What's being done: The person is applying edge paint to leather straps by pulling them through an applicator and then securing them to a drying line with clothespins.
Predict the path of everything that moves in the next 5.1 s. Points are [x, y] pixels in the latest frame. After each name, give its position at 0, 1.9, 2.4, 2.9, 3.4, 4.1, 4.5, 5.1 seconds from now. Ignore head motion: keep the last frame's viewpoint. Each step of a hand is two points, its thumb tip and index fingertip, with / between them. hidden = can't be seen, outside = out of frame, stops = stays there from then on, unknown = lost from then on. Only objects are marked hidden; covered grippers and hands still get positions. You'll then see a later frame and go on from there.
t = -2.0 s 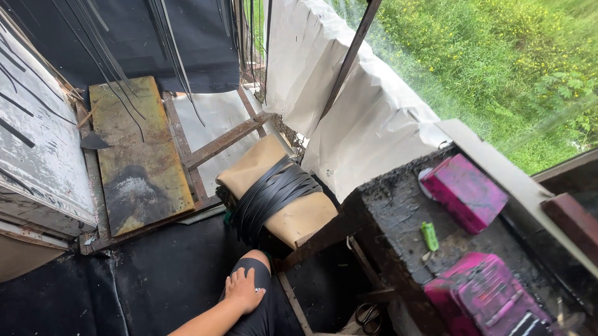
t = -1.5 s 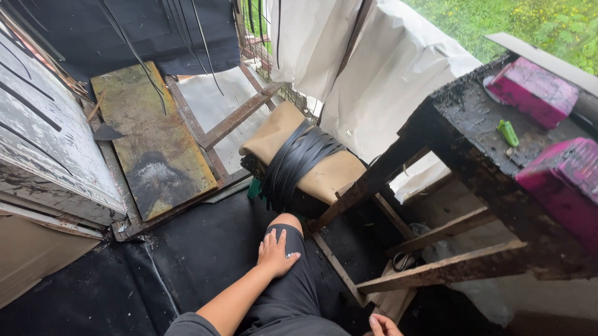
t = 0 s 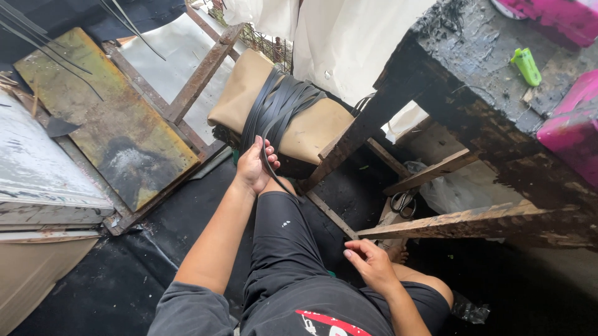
black leather strap: [278, 181] [315, 225] [303, 226] [354, 264] [355, 278] [372, 275] [376, 274] [379, 265]
left hand: [258, 135]/[267, 143] [189, 125]/[201, 114] [187, 130]/[200, 121] [295, 179]/[312, 175] [353, 206]/[362, 193] [368, 197]/[367, 182] [364, 183]/[369, 181] [355, 157]/[332, 131]

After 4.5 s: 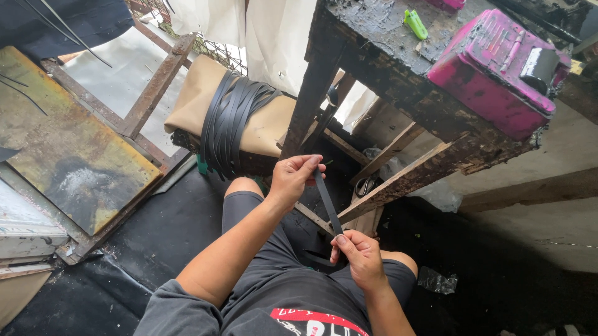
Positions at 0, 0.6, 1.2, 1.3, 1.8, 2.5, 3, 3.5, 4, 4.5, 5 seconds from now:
black leather strap: [338, 241] [342, 234] [346, 231] [344, 231] [343, 232] [351, 232] [347, 228] [330, 221] [291, 188] [352, 231] [354, 193]
left hand: [316, 158]/[322, 157] [309, 139]/[286, 119] [303, 144]/[281, 121] [297, 148]/[282, 127] [288, 174]/[274, 152] [318, 203]/[302, 162] [346, 213]/[347, 212] [277, 145]/[279, 141] [174, 88]/[174, 86] [313, 205]/[322, 176] [316, 177]/[320, 171]
right hand: [339, 237]/[332, 245] [343, 235]/[334, 243] [346, 233]/[338, 240] [344, 233]/[335, 240] [343, 234]/[335, 240] [349, 235]/[342, 242] [343, 234]/[336, 238] [352, 256]/[345, 254] [394, 289]/[390, 278] [368, 251]/[363, 246] [431, 253]/[425, 240]

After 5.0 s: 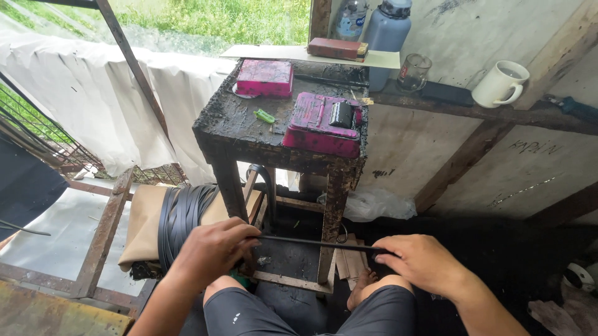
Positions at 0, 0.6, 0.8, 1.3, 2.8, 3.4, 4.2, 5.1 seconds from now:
black leather strap: [294, 240] [217, 154] [196, 121] [188, 66] [139, 38] [119, 42] [257, 93] [214, 96]
left hand: [257, 242]/[258, 236] [174, 161]/[185, 151] [169, 129]/[170, 116] [182, 74]/[172, 58] [121, 47]/[113, 30] [98, 45]/[92, 26] [286, 102]/[289, 84] [330, 106]/[332, 99]
right hand: [379, 258]/[371, 250] [397, 167]/[383, 160] [395, 132]/[387, 126] [365, 98]/[371, 77] [343, 102]/[335, 84] [336, 103]/[326, 97] [338, 103]/[324, 99] [359, 108]/[347, 104]

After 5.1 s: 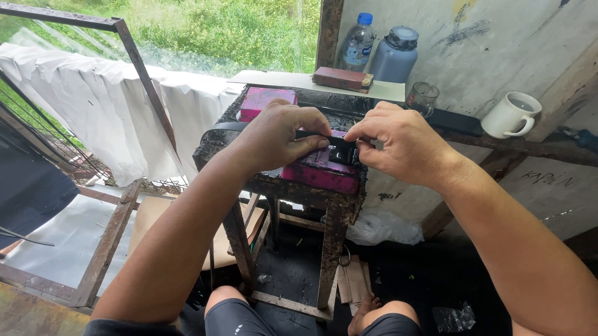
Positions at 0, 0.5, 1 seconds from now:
right hand: [359, 143]/[347, 140] [394, 150]/[383, 149] [445, 162]/[434, 162]

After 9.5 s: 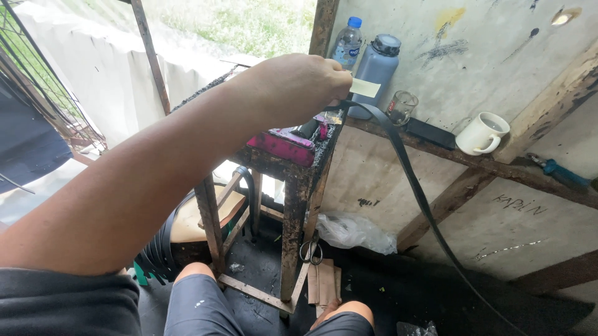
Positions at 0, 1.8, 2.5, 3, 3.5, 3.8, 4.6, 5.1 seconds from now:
black leather strap: [422, 205] [421, 269] [453, 330] [482, 316] outside hidden hidden hidden
left hand: [308, 91]/[331, 100] [345, 104]/[356, 106] [552, 144]/[528, 150] outside outside outside unknown

